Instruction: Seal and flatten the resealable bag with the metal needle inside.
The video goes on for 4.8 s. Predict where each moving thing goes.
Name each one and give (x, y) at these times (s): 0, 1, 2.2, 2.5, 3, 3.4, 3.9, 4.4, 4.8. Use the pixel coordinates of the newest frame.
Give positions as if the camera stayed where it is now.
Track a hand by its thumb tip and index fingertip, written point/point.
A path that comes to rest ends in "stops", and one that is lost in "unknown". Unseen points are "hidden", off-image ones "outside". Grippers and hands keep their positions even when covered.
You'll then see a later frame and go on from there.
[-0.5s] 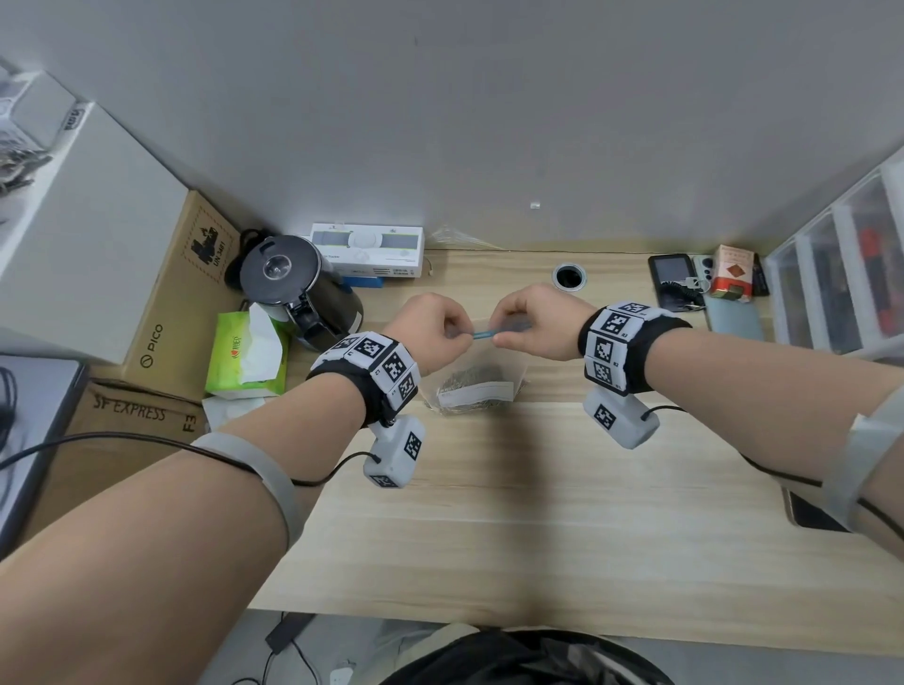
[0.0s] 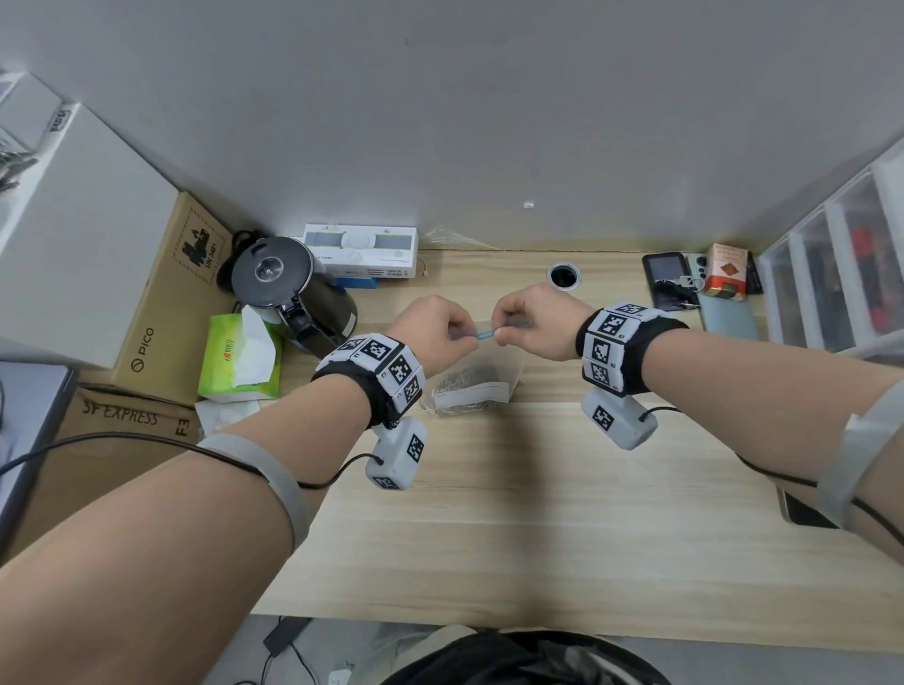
clear resealable bag of metal needles: (473, 377) (471, 373) (475, 362) (480, 356) (480, 345) (485, 369) (497, 357) (507, 381) (508, 387)
left hand: (473, 341)/(473, 345) (468, 335)/(465, 341) (428, 340)/(411, 350) (448, 354)/(438, 346) (457, 351)/(457, 360) (456, 345)/(447, 359) (459, 342)/(460, 322) (479, 395)/(473, 356) (485, 399)/(475, 372)
right hand: (499, 337)/(500, 339) (508, 331)/(513, 334) (529, 321)/(543, 317) (517, 355)/(517, 344) (504, 339)/(516, 332) (515, 338)/(520, 325) (512, 383)/(514, 307) (522, 392)/(526, 362) (525, 396)/(529, 370)

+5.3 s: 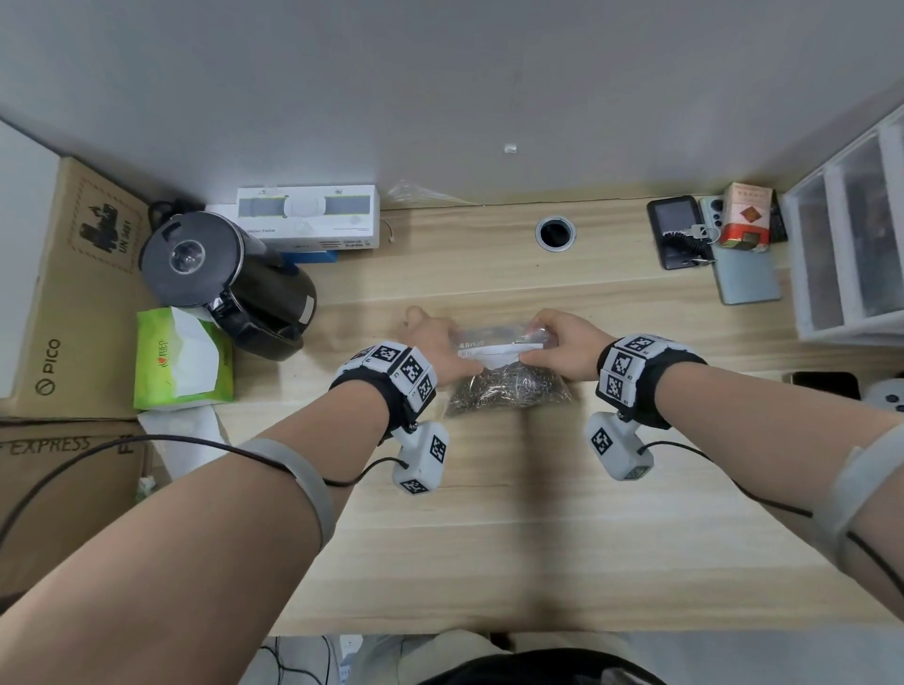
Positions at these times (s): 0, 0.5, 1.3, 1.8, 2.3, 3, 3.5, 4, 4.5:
clear resealable bag of metal needles: (503, 369) (505, 362) (508, 340) (507, 345) (501, 343) (506, 347) stops
left hand: (480, 367)/(451, 335) (484, 357)/(457, 326) (498, 331)/(466, 325) (484, 323)/(456, 331) (490, 323)/(485, 277) (496, 331)/(480, 293) stops
right hand: (521, 357)/(525, 333) (520, 350)/(538, 320) (529, 323)/(541, 305) (525, 319)/(546, 335) (508, 331)/(505, 278) (512, 330)/(515, 295) stops

